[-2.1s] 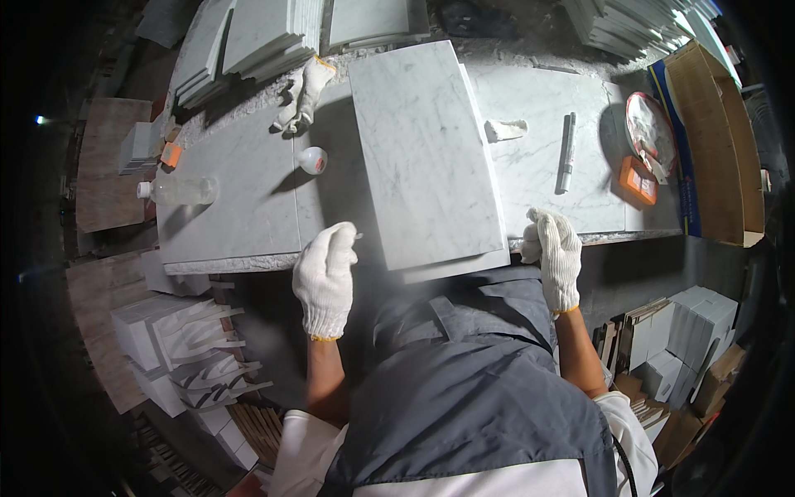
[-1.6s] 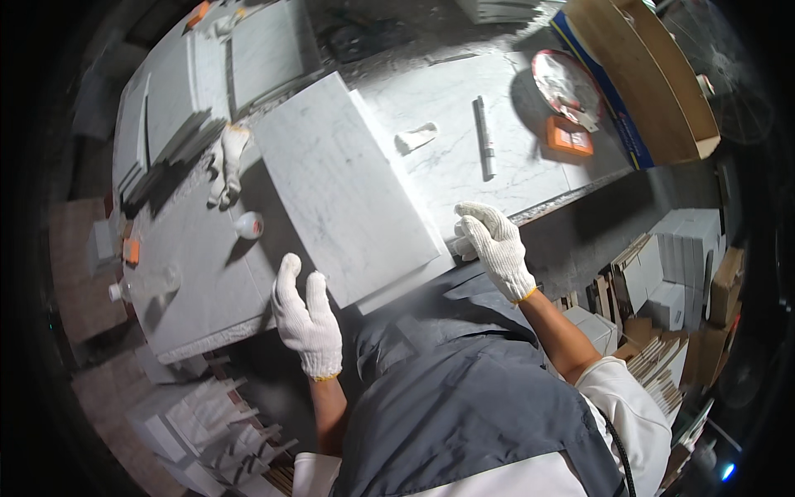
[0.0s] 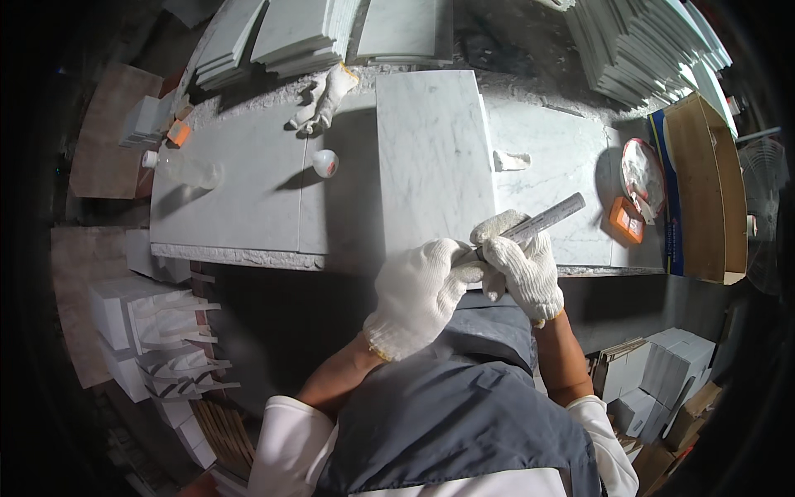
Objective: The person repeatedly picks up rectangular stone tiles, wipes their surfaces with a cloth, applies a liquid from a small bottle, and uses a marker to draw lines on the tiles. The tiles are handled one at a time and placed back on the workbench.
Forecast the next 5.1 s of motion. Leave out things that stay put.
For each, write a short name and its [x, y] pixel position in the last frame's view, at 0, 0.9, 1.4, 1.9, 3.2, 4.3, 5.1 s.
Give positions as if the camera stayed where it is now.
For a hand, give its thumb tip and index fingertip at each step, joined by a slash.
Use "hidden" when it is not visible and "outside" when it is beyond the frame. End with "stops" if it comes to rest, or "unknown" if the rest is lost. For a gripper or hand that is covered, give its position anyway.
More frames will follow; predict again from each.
white marker pen: [532, 226] [451, 118] [450, 119] [452, 118] [552, 274] [540, 285] [574, 190]
left hand: [473, 270]/[460, 249] [471, 261]/[454, 228] [474, 264]/[457, 231] [471, 261]/[455, 230] [424, 218]/[424, 199] [461, 300]/[476, 272] [376, 246]/[373, 227]
right hand: [487, 233]/[478, 233] [412, 129]/[417, 111] [416, 125]/[420, 113] [417, 121]/[424, 108] [540, 262]/[526, 243] [511, 279]/[497, 269] [538, 209]/[557, 201]

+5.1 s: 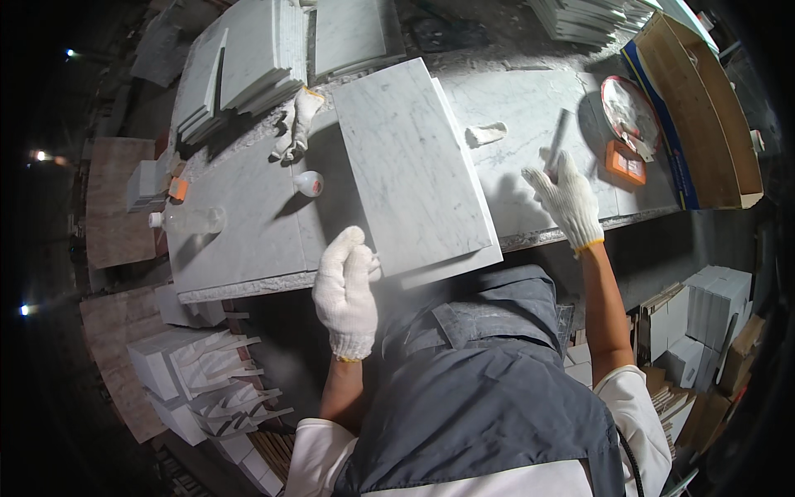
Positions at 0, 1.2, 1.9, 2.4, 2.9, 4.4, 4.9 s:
white marker pen: [556, 145] [534, 149] stops
left hand: [364, 249]/[358, 232] [372, 256]/[351, 235] [373, 213]/[352, 213] [365, 215]/[359, 213] [356, 212]/[363, 222] [443, 141]/[435, 110] [450, 149]/[432, 119]
right hand: [525, 174]/[545, 162] [513, 218]/[522, 183] [446, 261]/[470, 210] [454, 264]/[467, 214] [513, 250]/[503, 253] unknown

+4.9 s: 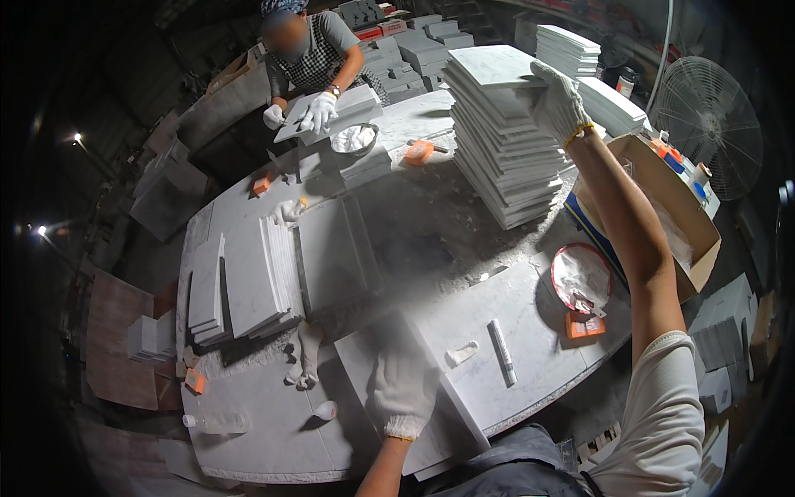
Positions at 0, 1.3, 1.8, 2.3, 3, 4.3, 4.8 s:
white marble tile: [494, 66] [525, 97] stops
left hand: [435, 373]/[416, 352] [434, 366]/[418, 343] [448, 376]/[436, 342] [496, 477]/[487, 442] [466, 463]/[458, 451] outside outside
right hand: [533, 60]/[527, 71] [537, 141]/[554, 168] [521, 428]/[519, 430] [507, 419]/[505, 427] [489, 432]/[485, 440] [563, 448]/[568, 447] [566, 446]/[565, 438]

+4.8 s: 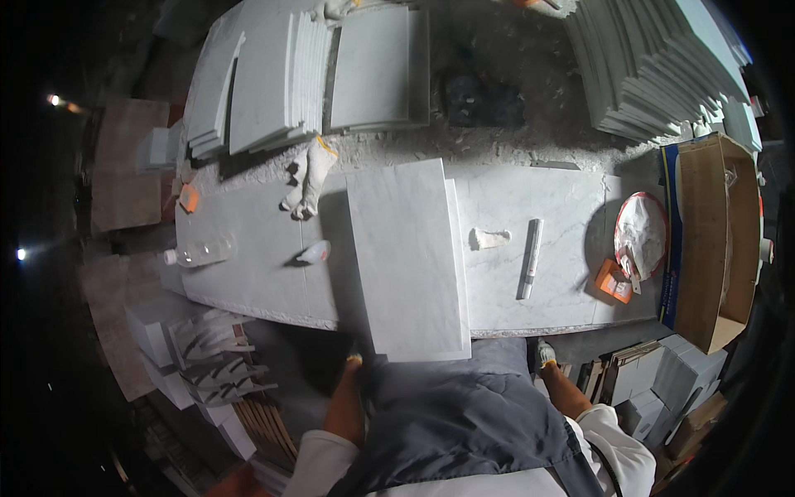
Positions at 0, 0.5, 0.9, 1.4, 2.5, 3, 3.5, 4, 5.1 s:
white marble tile: [405, 258] [405, 258] [405, 258] [405, 258] [405, 258] [409, 259] [394, 263] [351, 281] [283, 305]
left hand: [380, 353]/[371, 346] [377, 332]/[361, 323] [377, 350]/[359, 336] [387, 341]/[366, 321] [366, 346]/[358, 338] [381, 295]/[356, 275] [371, 287]/[361, 278] [317, 327]/[317, 312] [268, 346]/[260, 334]
right hand: [525, 364]/[528, 356] [527, 335]/[526, 342] [533, 339]/[548, 345] [536, 331]/[554, 337] [498, 361]/[512, 343] [452, 326]/[467, 300] [430, 345]/[447, 315] [469, 326]/[483, 303] [493, 302]/[493, 289]

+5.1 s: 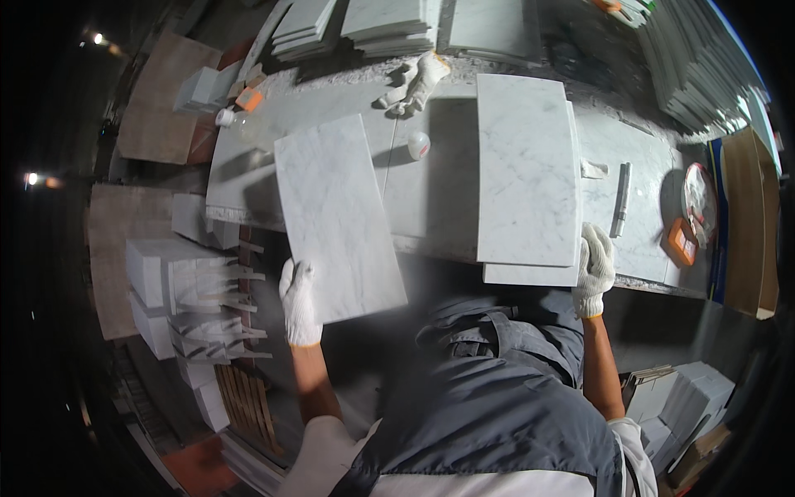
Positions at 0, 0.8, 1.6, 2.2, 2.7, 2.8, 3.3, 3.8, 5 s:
white marble tile: [338, 220] [508, 160] [519, 162] [520, 164] [514, 162] [516, 163] [510, 160] [527, 162] [323, 209]
left hand: [305, 265]/[295, 256] [478, 176]/[454, 164] [482, 180]/[479, 182] [480, 181]/[479, 182] [482, 178]/[473, 172] [486, 179]/[474, 171] [482, 178]/[469, 166] [494, 173]/[494, 174] [293, 231]/[298, 222]
right hand: [584, 242]/[586, 227] [593, 287]/[599, 272] [576, 240]/[578, 238] [573, 238]/[575, 236] [568, 235]/[565, 234] [567, 235]/[564, 233] [570, 234]/[564, 234] [566, 237]/[570, 233] [581, 238]/[584, 229]

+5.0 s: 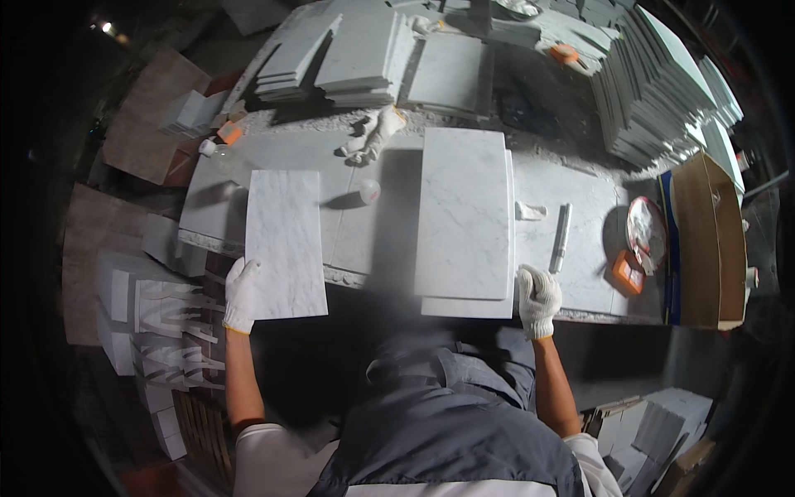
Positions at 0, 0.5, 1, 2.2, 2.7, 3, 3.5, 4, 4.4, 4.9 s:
white marble tile: [284, 244] [297, 211] stops
small putty scraper: [645, 261] [645, 261] [645, 261] [645, 261] [645, 261] [645, 261] [645, 261] [648, 262] [661, 257] [659, 242]
left hand: [256, 260]/[262, 253] [247, 212]/[240, 208] [486, 243]/[498, 200] [486, 144]/[466, 141] [495, 335]/[510, 295] [496, 337]/[502, 298] [427, 249]/[415, 216] [465, 279]/[460, 249] stops
right hand: [522, 276]/[524, 267] [522, 276]/[525, 268] [517, 279]/[521, 271] [510, 275]/[518, 269] [517, 287]/[522, 275] [541, 303]/[521, 299] [602, 304]/[594, 285] [644, 265]/[658, 256] [672, 262]/[672, 260] [656, 250]/[666, 240]

